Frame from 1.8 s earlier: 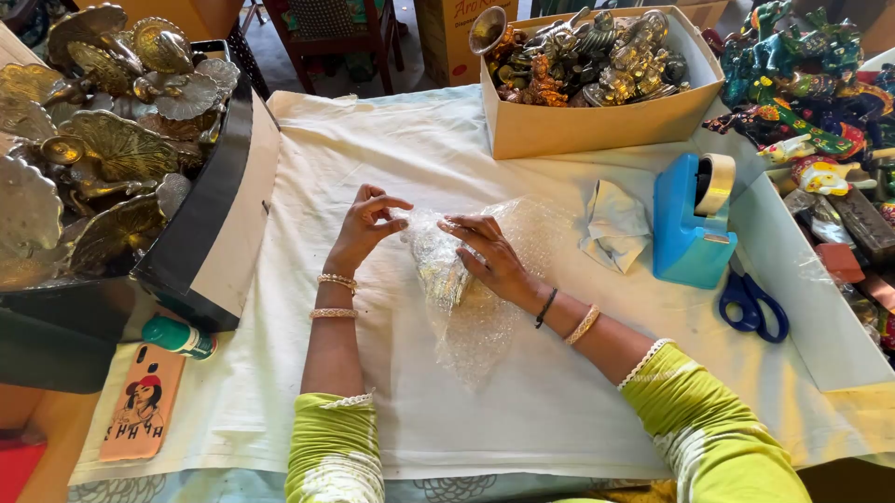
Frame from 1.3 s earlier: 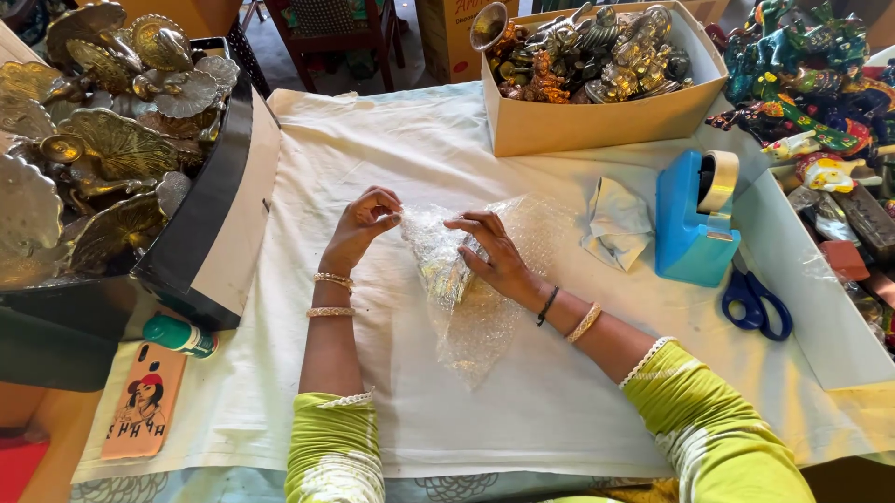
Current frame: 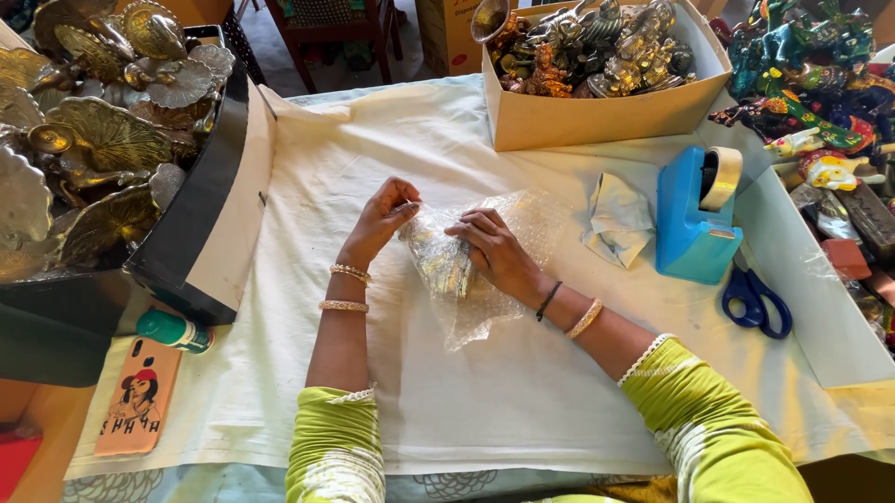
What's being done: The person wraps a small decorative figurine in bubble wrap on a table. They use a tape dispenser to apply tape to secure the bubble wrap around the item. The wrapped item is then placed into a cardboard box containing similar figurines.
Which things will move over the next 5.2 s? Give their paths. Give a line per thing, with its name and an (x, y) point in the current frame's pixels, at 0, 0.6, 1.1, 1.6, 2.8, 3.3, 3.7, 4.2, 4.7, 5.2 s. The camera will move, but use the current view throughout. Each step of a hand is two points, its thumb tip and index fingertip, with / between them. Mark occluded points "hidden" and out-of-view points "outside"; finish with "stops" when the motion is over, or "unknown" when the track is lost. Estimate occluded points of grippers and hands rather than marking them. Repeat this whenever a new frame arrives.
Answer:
metal figurine in bubble wrap: (450, 260) (452, 261) (451, 261) (447, 261) (468, 244) (471, 244) (472, 248) (477, 252) (456, 233) (455, 232)
left hand: (419, 207)/(416, 198) (420, 213)/(419, 210) (422, 211)/(421, 210) (428, 201)/(412, 197) (478, 205)/(465, 177) (475, 205)/(462, 178) (486, 208)/(468, 166) (477, 218)/(483, 179) (479, 253)/(482, 223) (486, 260)/(480, 239)
right hand: (473, 248)/(448, 230) (469, 232)/(451, 217) (479, 235)/(460, 224) (474, 269)/(464, 233) (487, 223)/(501, 184) (490, 227)/(501, 222) (502, 211)/(506, 209) (498, 209)/(505, 195) (500, 213)/(506, 209) (495, 222)/(494, 221)

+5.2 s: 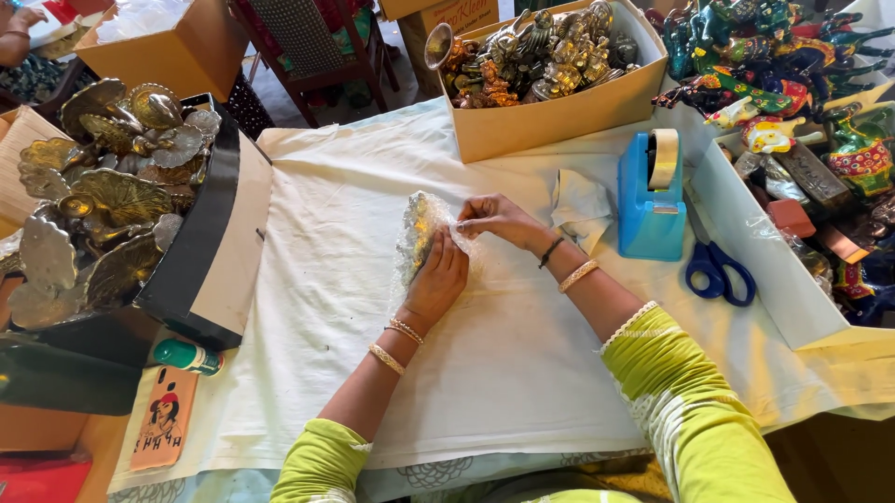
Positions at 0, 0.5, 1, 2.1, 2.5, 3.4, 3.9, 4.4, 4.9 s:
left hand: (457, 263)/(449, 245) (461, 281)/(451, 247) (377, 300)/(403, 285) (434, 287)/(444, 267) (425, 289)/(427, 283) (413, 287)/(422, 277) (419, 277)/(389, 231) (426, 277)/(395, 220) (426, 276)/(391, 220)
right hand: (460, 227)/(461, 226) (458, 235)/(457, 236) (454, 244)/(445, 244) (443, 252)/(447, 218) (441, 265)/(438, 221) (434, 273)/(455, 214) stops

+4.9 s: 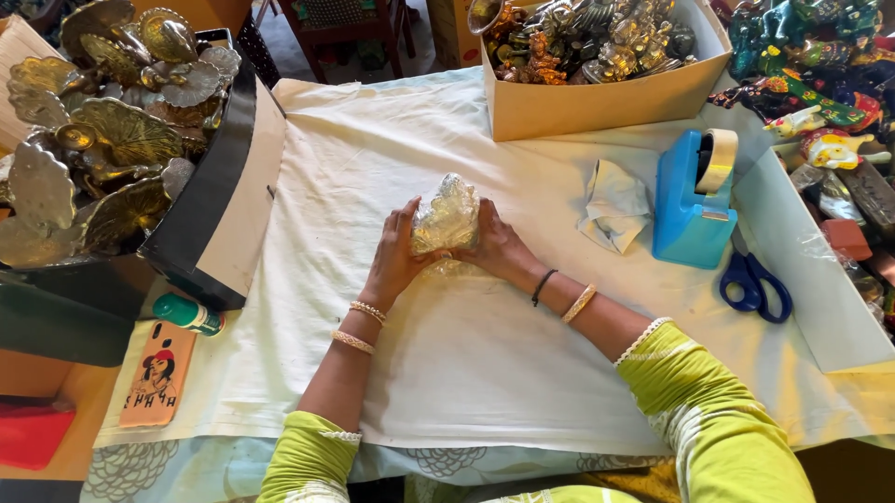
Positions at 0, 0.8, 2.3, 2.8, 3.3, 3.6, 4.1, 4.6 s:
metal figurine in bubble wrap: (447, 219) (443, 225) (456, 223) (456, 220) (454, 216) (457, 206) stops
left hand: (447, 257)/(417, 194) (438, 269)/(413, 216) (409, 267)/(416, 243) (420, 264)/(433, 261) (428, 276)/(443, 271) (430, 262)/(444, 253) (439, 241)/(435, 227) (449, 243)/(441, 187)
right hand: (447, 255)/(478, 197) (455, 249)/(461, 232) (456, 244)/(471, 183) (454, 248)/(475, 184) (453, 250)/(474, 185) (452, 242)/(477, 187) stops

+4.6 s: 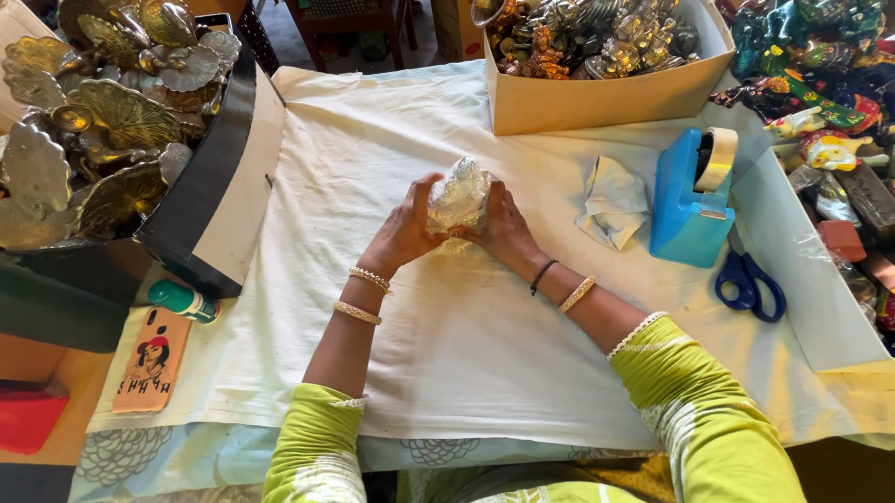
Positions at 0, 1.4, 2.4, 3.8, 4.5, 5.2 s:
metal figurine in bubble wrap: (459, 200) (447, 187) (451, 220) (455, 211) stops
left hand: (448, 234)/(441, 177) (458, 222)/(424, 177) (428, 194)/(424, 236) (459, 253)/(452, 204) (437, 253)/(440, 257) (434, 275)/(450, 260)
right hand: (452, 232)/(482, 175) (481, 201)/(475, 193) (470, 251)/(449, 208) (473, 242)/(461, 198) (461, 250)/(453, 202) (458, 246)/(457, 198)

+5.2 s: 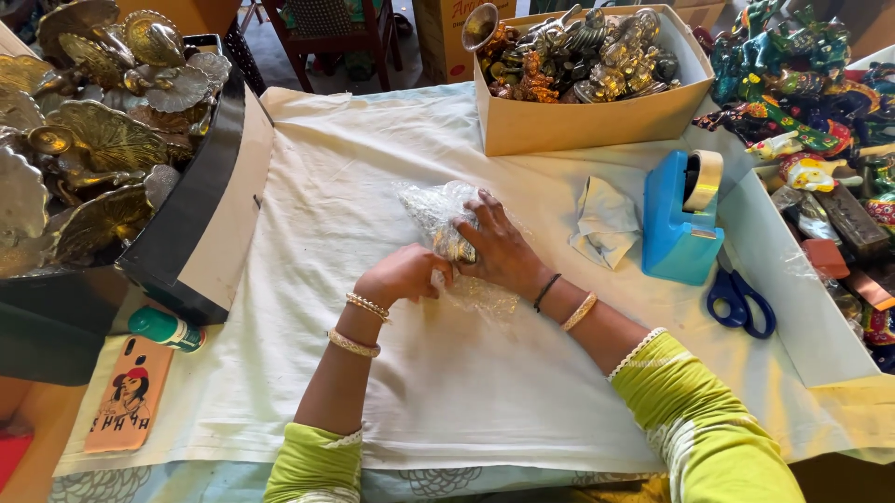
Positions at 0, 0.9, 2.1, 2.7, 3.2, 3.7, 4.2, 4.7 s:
left hand: (432, 298)/(448, 283) (429, 225)/(431, 212) (461, 233)/(474, 214) (464, 234)/(477, 213) (462, 237)/(482, 209) (460, 238)/(480, 214) (459, 233)/(467, 201) (409, 196)/(399, 177)
right hand: (456, 268)/(456, 220) (465, 265)/(457, 223) (480, 201)/(487, 174) (485, 186)/(484, 183) (476, 188)/(472, 183) (476, 200)/(466, 194) (483, 221)/(462, 207) (462, 240)/(473, 218)

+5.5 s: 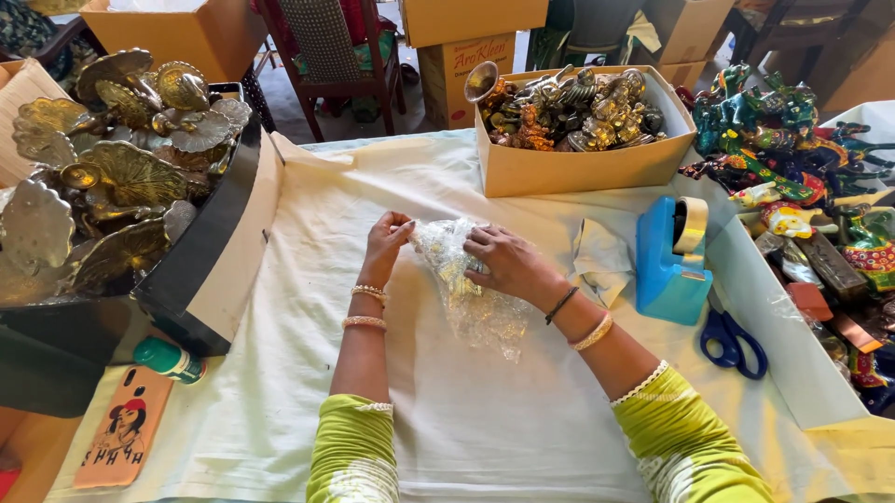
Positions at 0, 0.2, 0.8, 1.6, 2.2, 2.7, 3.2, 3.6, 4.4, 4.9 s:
strip of clear tape: hidden hidden hidden hidden (689, 258) (697, 256) (715, 258) (701, 265) (720, 257) (704, 310)
left hand: (411, 220)/(410, 220) (407, 228)/(412, 226) (420, 229)/(420, 232) (421, 238)/(419, 229) stops
right hand: (466, 276)/(472, 254) (466, 276)/(467, 252) (464, 270)/(466, 247) (557, 248)/(560, 228) (695, 263)/(707, 264) (699, 262)/(700, 263) (715, 260)/(719, 265) (702, 268)/(707, 273) (723, 259)/(727, 262) (709, 318)/(716, 320)

